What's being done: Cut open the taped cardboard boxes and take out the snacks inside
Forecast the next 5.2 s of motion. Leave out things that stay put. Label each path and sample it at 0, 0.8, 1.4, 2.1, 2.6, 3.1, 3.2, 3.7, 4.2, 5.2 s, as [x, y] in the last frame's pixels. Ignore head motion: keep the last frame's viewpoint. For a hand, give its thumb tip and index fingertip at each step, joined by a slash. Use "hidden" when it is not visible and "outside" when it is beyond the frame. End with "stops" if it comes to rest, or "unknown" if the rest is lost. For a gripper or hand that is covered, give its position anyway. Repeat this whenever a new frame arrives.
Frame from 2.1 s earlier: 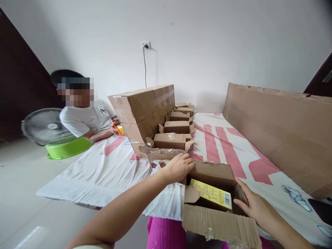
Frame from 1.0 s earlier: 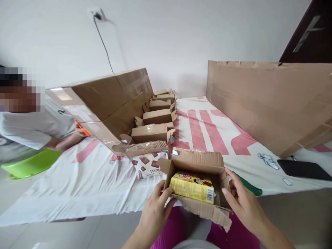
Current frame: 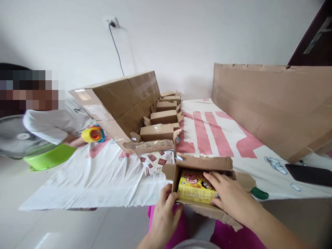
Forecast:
open small cardboard box: [202, 187] [198, 182] [198, 185] [194, 181] [162, 176] [154, 176] [154, 175] [153, 176] [149, 179] [149, 179]
yellow snack box: [197, 187] [209, 181] [276, 160] [264, 168] [252, 173] [242, 178] [239, 178] [231, 184] [246, 186] [219, 134]
left hand: [176, 202]/[179, 198] [176, 197]/[177, 195] [170, 191]/[169, 192] [169, 192]/[169, 190] [138, 196]/[137, 193] [125, 188]/[126, 184] [126, 186]/[125, 176] [137, 196]/[130, 183] [150, 198]/[137, 182] [211, 144]/[200, 137]
right hand: [216, 197]/[204, 175] [228, 183]/[218, 168] [285, 176]/[277, 156] [281, 178]/[279, 170] unknown

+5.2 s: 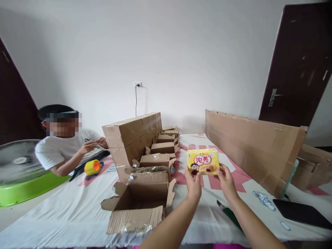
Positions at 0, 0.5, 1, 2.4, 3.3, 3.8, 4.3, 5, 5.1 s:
yellow snack box: [203, 162] [209, 176] outside [151, 237] [153, 218] [161, 215] [157, 205] [153, 196] [153, 196]
left hand: [198, 171]/[190, 165] [204, 181]/[197, 180] outside/[167, 248] [134, 246]/[135, 231] [144, 218]/[143, 208] [149, 217]/[148, 208] [149, 206]/[146, 200] [152, 200]/[141, 190] [156, 200]/[146, 188]
right hand: [216, 168]/[217, 165] [220, 180]/[222, 178] outside [167, 241]/[168, 233] [167, 232]/[169, 216] [170, 225]/[176, 207] [167, 208]/[170, 201] [169, 201]/[167, 196] [169, 202]/[166, 195]

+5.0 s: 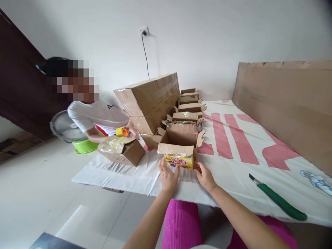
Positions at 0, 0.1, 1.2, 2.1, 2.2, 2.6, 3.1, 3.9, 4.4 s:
yellow snack box: [179, 162] [179, 161] [190, 157] stops
small cardboard box with shiny tape: [122, 150] [122, 150] [133, 154] [165, 186] [182, 194] [232, 181] [228, 177] [229, 176] [228, 172]
green utility knife: [278, 199] [278, 199] [278, 199] [278, 199] [278, 199] [278, 199] [278, 199] [278, 199] [271, 192]
left hand: [178, 166]/[167, 157] [182, 166]/[172, 156] [117, 145]/[111, 143] [128, 195]/[131, 178] [137, 196]/[142, 175] [205, 181]/[201, 171] [202, 174]/[197, 162] [226, 190]/[229, 179] [226, 188]/[229, 180]
right hand: [195, 168]/[193, 163] [195, 169]/[192, 162] [195, 172]/[193, 172] [189, 211]/[194, 192] [203, 219]/[210, 205] [252, 193]/[257, 185] [247, 193]/[252, 185] [251, 188]/[249, 184] [273, 196]/[270, 188]

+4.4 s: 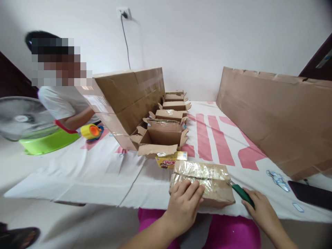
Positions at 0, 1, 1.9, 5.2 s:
small cardboard box with shiny tape: [202, 183] [202, 181] [200, 182] [214, 193]
green utility knife: [242, 194] [205, 167] [194, 167] [236, 170]
left hand: [201, 197]/[205, 187] [179, 175]/[173, 172] [180, 178]/[174, 182] [190, 199]/[181, 192]
right hand: [244, 197]/[242, 189] [220, 177]/[207, 168] [210, 176]/[197, 171] [255, 184]/[239, 171]

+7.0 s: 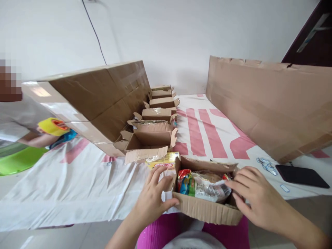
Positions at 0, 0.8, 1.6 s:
small cardboard box with shiny tape: [205, 192] [217, 186] [218, 180]
left hand: [178, 199]/[173, 179] [176, 187]/[177, 180] [180, 187]/[178, 174]
right hand: [235, 189]/[224, 184] [237, 188]/[234, 169] [241, 179]/[241, 165]

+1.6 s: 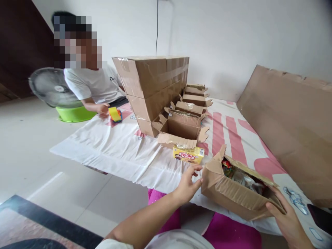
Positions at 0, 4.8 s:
small cardboard box with shiny tape: [240, 189] [224, 185]
right hand: [264, 199]/[265, 185] [254, 207]/[253, 198]

